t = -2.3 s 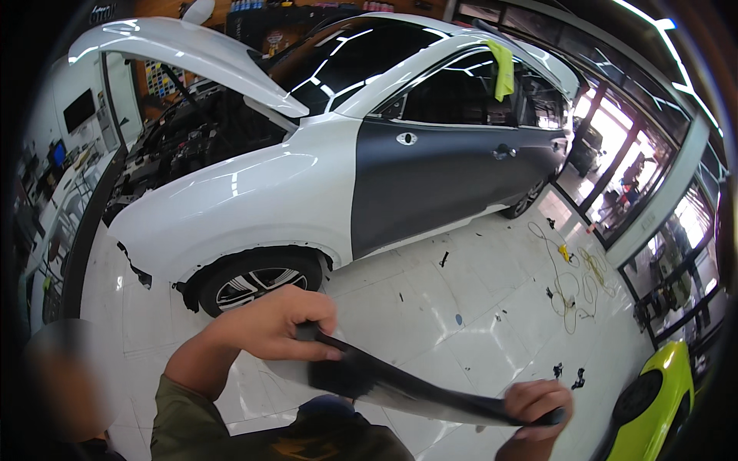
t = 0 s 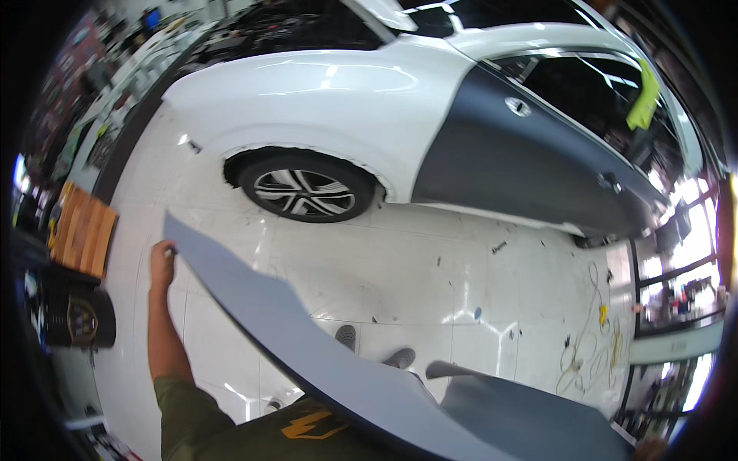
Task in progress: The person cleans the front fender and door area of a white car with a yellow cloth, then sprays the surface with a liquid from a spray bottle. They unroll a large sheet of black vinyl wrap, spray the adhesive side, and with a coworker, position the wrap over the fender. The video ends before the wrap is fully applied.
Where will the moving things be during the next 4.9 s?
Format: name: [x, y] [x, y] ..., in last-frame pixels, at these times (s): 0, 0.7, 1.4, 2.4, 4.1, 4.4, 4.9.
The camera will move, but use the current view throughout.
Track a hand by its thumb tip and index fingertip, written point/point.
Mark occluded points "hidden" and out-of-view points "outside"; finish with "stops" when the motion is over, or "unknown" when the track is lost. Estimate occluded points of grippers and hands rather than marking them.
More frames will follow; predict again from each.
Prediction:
black vinyl wrap sheet: [369, 392] [511, 363] [575, 381] [560, 387] [575, 385] [565, 377] [572, 358]
left hand: [171, 254]/[171, 244] [131, 204]/[135, 188] [217, 250]/[216, 235] [371, 368]/[370, 365] [413, 356]/[398, 345] [384, 348]/[375, 352] [466, 374]/[464, 362]

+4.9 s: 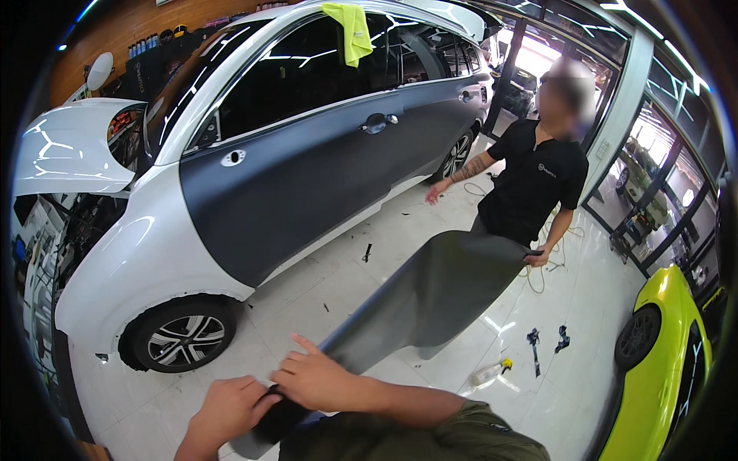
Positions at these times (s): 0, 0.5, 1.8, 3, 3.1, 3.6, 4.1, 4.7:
black vinyl wrap sheet: [404, 309] [279, 393] [132, 412] hidden hidden hidden hidden hidden
left hand: [272, 404]/[260, 394] [171, 380]/[171, 372] [127, 446]/[130, 442] unknown
right hand: [288, 392]/[279, 375] [283, 408]/[286, 402] [136, 450]/[143, 454] unknown

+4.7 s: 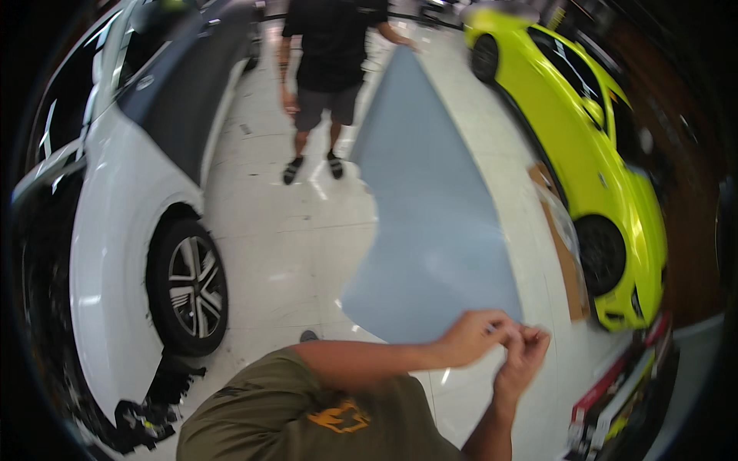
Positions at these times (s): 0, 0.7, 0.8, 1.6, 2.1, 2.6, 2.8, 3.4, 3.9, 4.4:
black vinyl wrap sheet: [429, 202] [520, 196] [506, 181] [524, 172] [521, 185] [535, 148] [539, 137] [497, 107] [534, 133] [529, 144]
white translucent backing liner: hidden [505, 200] [515, 202] [525, 51] [536, 58] stops
spray bottle with gray trigger: hidden hidden hidden hidden [435, 272] [428, 274] [426, 265] [397, 143] [503, 197] [454, 172]
left hand: [511, 329]/[512, 327] [544, 288]/[541, 287] [535, 259]/[532, 259] [354, 130]/[353, 130] [328, 230]/[326, 228] [432, 296]/[423, 286] [425, 277]/[416, 274] [412, 132]/[412, 121] [525, 201]/[533, 189] [476, 153]/[478, 145]
right hand: [517, 332]/[523, 332] [546, 291]/[541, 300] [556, 282]/[552, 291] [635, 233]/[634, 231] [652, 237]/[651, 235] unknown

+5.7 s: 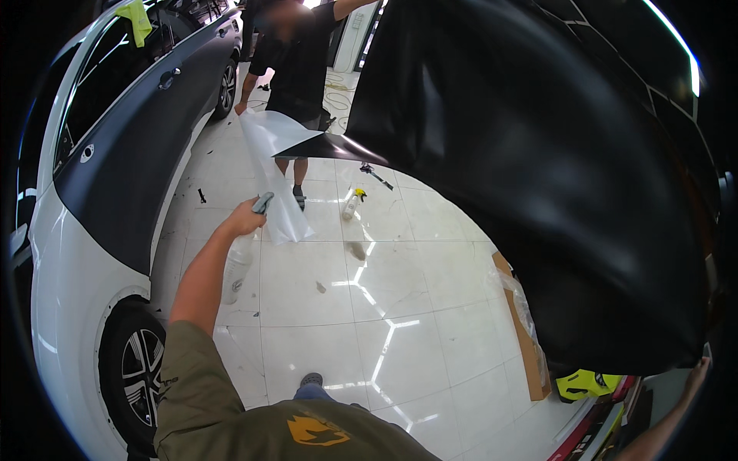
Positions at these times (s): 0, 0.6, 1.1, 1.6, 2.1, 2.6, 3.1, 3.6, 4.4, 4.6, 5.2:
black vinyl wrap sheet: hidden [541, 164] [554, 166] [562, 147] [542, 171] [517, 224] [439, 230] [334, 423] outside outside [216, 364]
spray bottle with gray trigger: [240, 259] [233, 237] [378, 345] [362, 249] [310, 153] [304, 311] [366, 446] outside hidden hidden [115, 427]
left hand: [263, 221]/[262, 214] [257, 200]/[264, 184] [426, 346]/[455, 329] [426, 198]/[438, 177] [358, 83]/[355, 81] [334, 293]/[346, 281] [400, 420]/[406, 402] [112, 438]/[103, 429] unknown

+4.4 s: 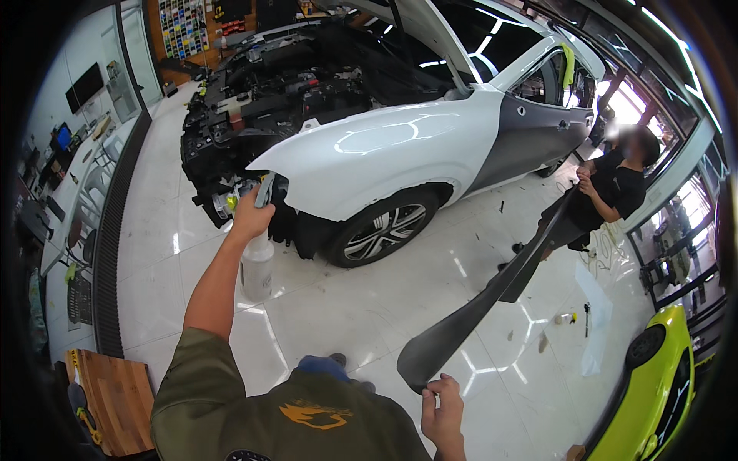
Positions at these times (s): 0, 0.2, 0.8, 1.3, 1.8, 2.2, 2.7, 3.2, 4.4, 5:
black vinyl wrap sheet: [490, 297] [470, 280] [512, 287] [538, 289] [551, 281] [534, 267] [428, 265] [366, 233] [387, 167] [387, 165]
spray bottle with gray trigger: [257, 256] [260, 286] [404, 222] [457, 208] [462, 150] [403, 203] [288, 304] [279, 317] hidden hidden
left hand: [269, 206]/[263, 189] [284, 241]/[279, 224] [434, 202]/[433, 193] [479, 183]/[474, 178] [481, 110]/[473, 106] [428, 181]/[426, 170] [299, 299]/[293, 283] [280, 324]/[282, 317] [225, 155]/[234, 160] [219, 154]/[223, 162]
right hand: [426, 393]/[428, 390] [462, 403]/[464, 400] outside outside [541, 441]/[541, 444] [481, 394]/[483, 391] [363, 349]/[363, 346] [320, 301]/[322, 299] [337, 236]/[329, 230] [342, 251]/[337, 245]

